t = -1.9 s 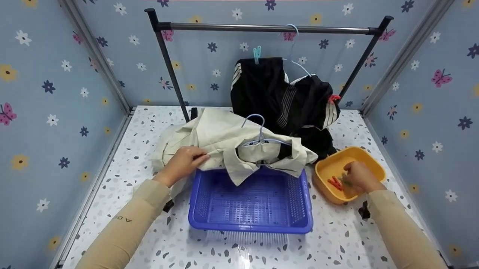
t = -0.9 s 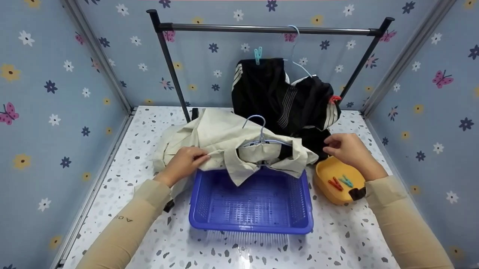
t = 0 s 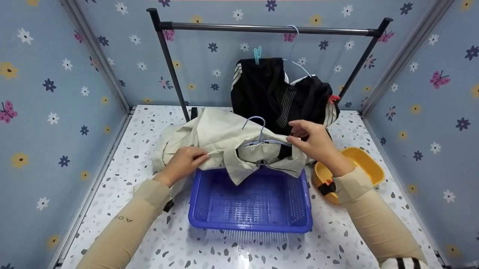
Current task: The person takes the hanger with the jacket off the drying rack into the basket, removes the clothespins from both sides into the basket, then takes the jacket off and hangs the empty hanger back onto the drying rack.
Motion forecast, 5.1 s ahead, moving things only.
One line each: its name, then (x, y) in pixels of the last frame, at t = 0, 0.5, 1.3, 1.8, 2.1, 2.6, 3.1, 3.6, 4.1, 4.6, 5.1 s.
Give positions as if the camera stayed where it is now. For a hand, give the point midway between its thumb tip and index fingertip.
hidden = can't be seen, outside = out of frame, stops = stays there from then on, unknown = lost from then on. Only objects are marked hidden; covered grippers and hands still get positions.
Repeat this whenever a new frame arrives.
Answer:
light blue wire hanger: (262, 142) (261, 141) (265, 136) (272, 132) (269, 133) (264, 134) (263, 134) (272, 132) (274, 131) (275, 129) (271, 126)
left hand: (205, 154) (204, 154) (200, 143) (198, 138) (201, 135) (229, 138) (217, 142) (207, 135) (205, 137) (209, 136) (210, 142)
right hand: (282, 128) (260, 130) (262, 125) (271, 122) (268, 124) (261, 124) (261, 125) (273, 123) (277, 124) (282, 120) (275, 116)

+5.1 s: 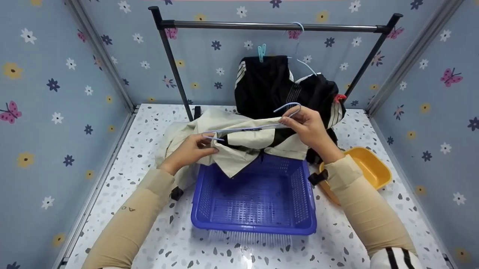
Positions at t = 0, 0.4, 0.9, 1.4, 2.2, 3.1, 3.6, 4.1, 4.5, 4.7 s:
light blue wire hanger: (275, 126) (265, 122) (256, 119) (264, 119) (241, 110) (247, 75) (258, 61) (257, 72) (258, 72) (263, 72)
left hand: (213, 142) (211, 146) (211, 146) (213, 142) (215, 143) (218, 153) stops
right hand: (279, 116) (267, 111) (255, 104) (265, 117) (243, 103) (250, 64) (259, 51) (259, 61) (258, 63) (263, 66)

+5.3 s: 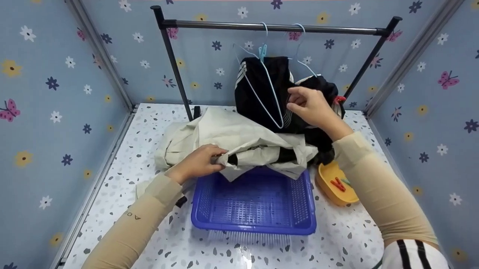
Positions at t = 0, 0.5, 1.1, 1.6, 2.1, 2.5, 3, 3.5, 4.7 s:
cream jacket: (231, 142) (231, 144) (232, 146) (236, 149) (236, 151) (236, 151) (235, 150) (236, 150) (226, 162)
left hand: (222, 157) (220, 170) (219, 177) (203, 146) (197, 152) (202, 160) (200, 159) (195, 159) (197, 165)
right hand: (283, 95) (296, 144) (293, 158) (293, 159) (299, 140) (290, 139) (285, 132) (288, 121) (268, 186)

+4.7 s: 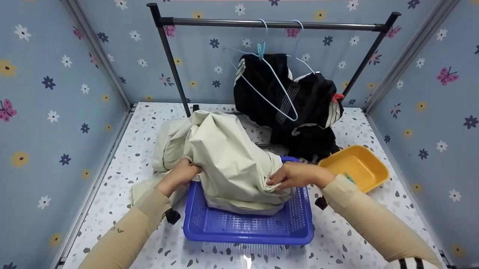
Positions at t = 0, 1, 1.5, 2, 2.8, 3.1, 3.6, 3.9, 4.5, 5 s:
cream jacket: (225, 161) (228, 161) (228, 155) (231, 146) (245, 156) (243, 163) (245, 164) (248, 167) stops
left hand: (196, 164) (197, 168) (198, 167) (196, 176) (195, 169) (192, 160) (216, 144) (236, 161) (232, 183) (203, 133)
right hand: (268, 184) (250, 144) (255, 141) (260, 125) (272, 140) (265, 158) (259, 187) (258, 192) (268, 135) (271, 134)

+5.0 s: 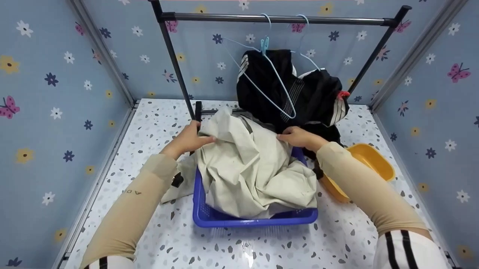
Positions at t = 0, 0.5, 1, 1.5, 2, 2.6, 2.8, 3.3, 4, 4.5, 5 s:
cream jacket: (249, 166) (249, 165) (245, 156) (244, 155) (246, 163) (250, 163) (250, 165) (249, 170) (250, 177) stops
left hand: (206, 130) (205, 142) (199, 125) (214, 120) (240, 135) (255, 172) (257, 184) (235, 146) (241, 167) (238, 181) (213, 162)
right hand: (275, 132) (270, 133) (272, 127) (268, 134) (267, 171) (269, 136) (258, 136) (253, 170) (256, 185) (250, 167) (252, 180)

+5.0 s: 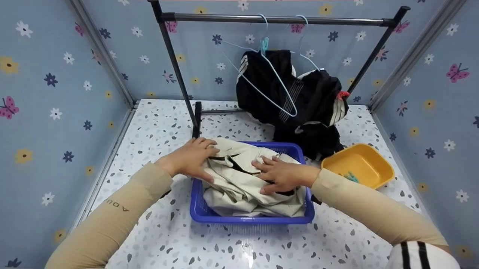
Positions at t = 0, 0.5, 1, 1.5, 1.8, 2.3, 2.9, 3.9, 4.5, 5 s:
left hand: (213, 162) (197, 157) (206, 142) (191, 121) (203, 135) (209, 132) (235, 178) (237, 182) (229, 178) (206, 143)

